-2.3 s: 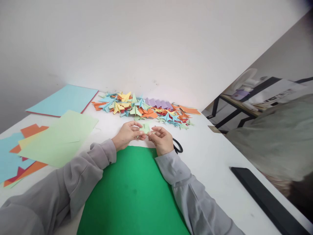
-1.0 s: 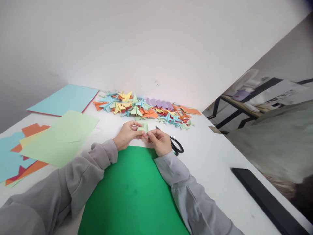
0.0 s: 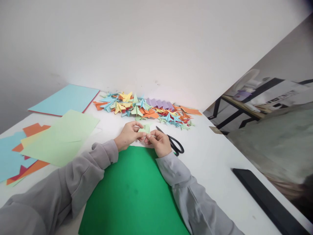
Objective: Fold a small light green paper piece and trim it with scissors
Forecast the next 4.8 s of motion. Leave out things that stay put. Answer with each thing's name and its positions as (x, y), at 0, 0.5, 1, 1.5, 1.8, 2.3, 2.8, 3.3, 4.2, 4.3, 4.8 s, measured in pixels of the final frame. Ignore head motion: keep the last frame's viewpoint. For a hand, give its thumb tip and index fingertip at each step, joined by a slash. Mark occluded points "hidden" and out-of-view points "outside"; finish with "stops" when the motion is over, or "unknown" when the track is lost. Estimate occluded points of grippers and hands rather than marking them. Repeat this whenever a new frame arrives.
left hand: (148, 134)/(143, 128) (148, 133)/(142, 127) (149, 135)/(145, 129) (148, 138)/(146, 131) (149, 139)/(145, 132) (148, 134)/(143, 128) (149, 135)/(144, 129) (147, 131)/(146, 127) (144, 134)/(145, 118) (144, 138)/(146, 119) (145, 133)/(145, 127)
right hand: (146, 134)/(148, 138) (146, 133)/(150, 139) (148, 131)/(149, 139) (148, 132)/(152, 141) (147, 131)/(151, 142) (147, 132)/(149, 141) (146, 133)/(148, 141) (148, 131)/(150, 140) (153, 130)/(154, 137) (152, 131)/(154, 138) (161, 125)/(154, 126)

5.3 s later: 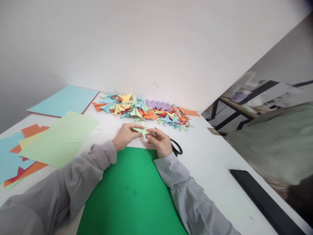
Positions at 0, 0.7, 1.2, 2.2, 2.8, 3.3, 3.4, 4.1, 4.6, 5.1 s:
left hand: (144, 135)/(145, 128) (146, 135)/(147, 132) (146, 132)/(145, 132) (146, 134)/(142, 132) (145, 131)/(138, 128) (144, 130)/(138, 128) (144, 131)/(138, 128) (146, 133)/(140, 129) (146, 133)/(141, 131) (148, 135)/(146, 130)
right hand: (147, 135)/(147, 130) (146, 136)/(147, 133) (147, 134)/(149, 131) (144, 135)/(146, 138) (145, 134)/(147, 140) (146, 133)/(145, 139) (145, 134)/(145, 139) (144, 135)/(146, 137) (145, 135)/(146, 138) (144, 137)/(148, 140)

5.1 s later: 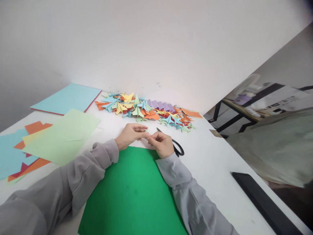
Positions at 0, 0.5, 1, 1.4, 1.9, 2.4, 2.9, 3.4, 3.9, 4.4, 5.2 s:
small light green folded paper: (144, 135) (143, 138) (142, 138) (149, 131) (150, 138) (147, 135) (150, 135) (147, 137) (145, 132) (143, 130) (141, 129)
left hand: (149, 135)/(148, 130) (149, 134)/(147, 135) (148, 130)/(146, 134) (149, 131)/(147, 133) (150, 136)/(149, 138) (152, 138)/(147, 141) (150, 128)/(149, 139) (153, 141)/(150, 142) (148, 131)/(145, 134) (149, 135)/(148, 136) (148, 132)/(145, 133)
right hand: (146, 137)/(149, 140) (144, 138)/(148, 141) (143, 141)/(147, 143) (149, 135)/(151, 137) (150, 133)/(153, 137) (151, 133)/(153, 137) (153, 132)/(155, 135) (149, 134)/(150, 137) (150, 133)/(150, 135) (149, 134)/(149, 138) (150, 133)/(149, 135)

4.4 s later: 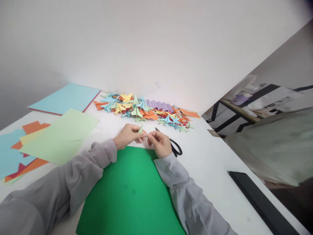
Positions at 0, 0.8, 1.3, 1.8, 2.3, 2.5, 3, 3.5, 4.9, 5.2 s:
small light green folded paper: (141, 130) (140, 129) (138, 127) (139, 129) (146, 134) (150, 136) (147, 136) (145, 136) (141, 139) (141, 139)
left hand: (148, 135)/(147, 136) (147, 132)/(144, 133) (145, 130)/(142, 131) (147, 132)/(143, 134) (149, 131)/(146, 140) (149, 133)/(148, 138) (146, 131)/(146, 133) (147, 132)/(146, 134) (148, 134)/(141, 138) (149, 135)/(142, 138)

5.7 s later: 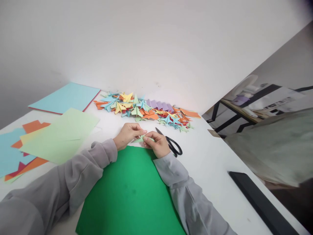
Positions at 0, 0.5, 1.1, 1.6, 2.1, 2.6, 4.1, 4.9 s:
small light green folded paper: (140, 138) (143, 138) (146, 132) (146, 132) (147, 132) (149, 129) (146, 134) (147, 132)
left hand: (147, 131)/(142, 134) (148, 133)/(145, 133) (148, 134)/(145, 133) (148, 135)/(145, 136) (146, 132)/(146, 131) (145, 129)/(145, 122) (145, 136)/(145, 132) (146, 136)/(144, 136)
right hand: (143, 138)/(144, 139) (145, 135)/(147, 137) (149, 133)/(149, 135) (148, 133)/(148, 134) (150, 132)/(150, 134) (153, 130)/(153, 131) (146, 136)/(148, 133) (145, 135)/(148, 134)

